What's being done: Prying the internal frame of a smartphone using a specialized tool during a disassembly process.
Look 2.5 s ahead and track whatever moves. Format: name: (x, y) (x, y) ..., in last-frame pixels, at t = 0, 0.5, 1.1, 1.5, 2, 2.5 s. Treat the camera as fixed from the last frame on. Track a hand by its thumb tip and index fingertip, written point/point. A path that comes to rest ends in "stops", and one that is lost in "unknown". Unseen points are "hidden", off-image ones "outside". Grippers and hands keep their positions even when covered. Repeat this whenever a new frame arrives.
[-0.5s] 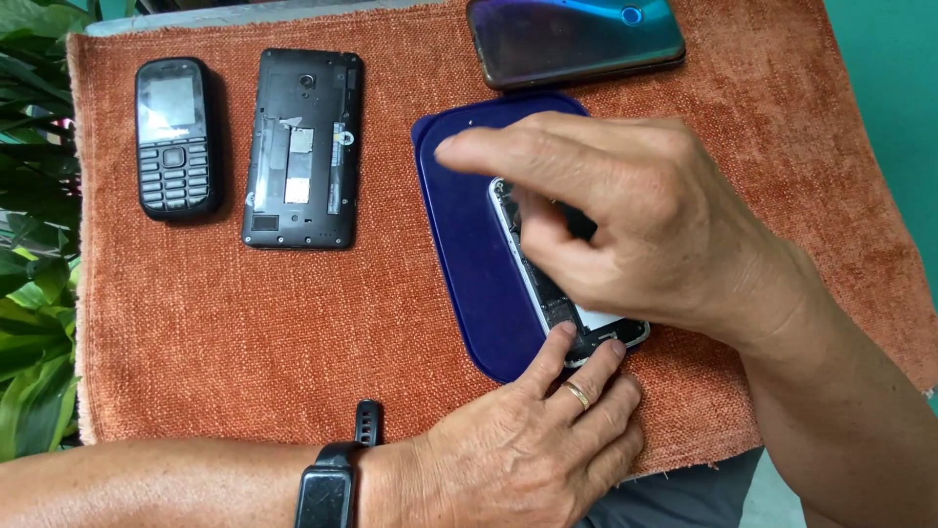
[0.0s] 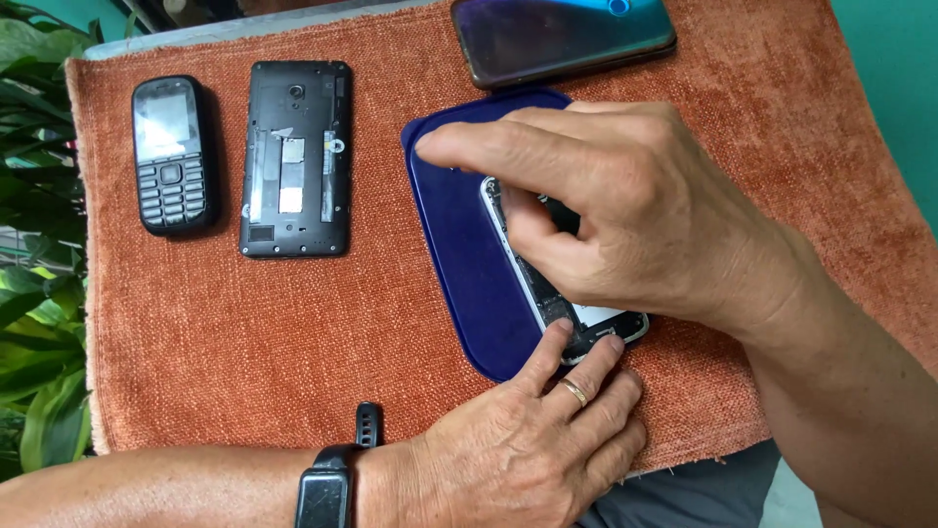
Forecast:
small precision screwdriver: (544, 199) hidden hidden hidden (478, 153) hidden
left hand: (610, 467)/(645, 422) (619, 469)/(652, 425) (621, 468)/(651, 422) (619, 465)/(650, 424) (622, 465)/(657, 425) (625, 452)/(637, 405)
right hand: (516, 166)/(433, 144) (504, 150)/(457, 125) (482, 174)/(467, 125) (516, 160)/(444, 139) (493, 143)/(472, 135) (479, 155)/(465, 128)

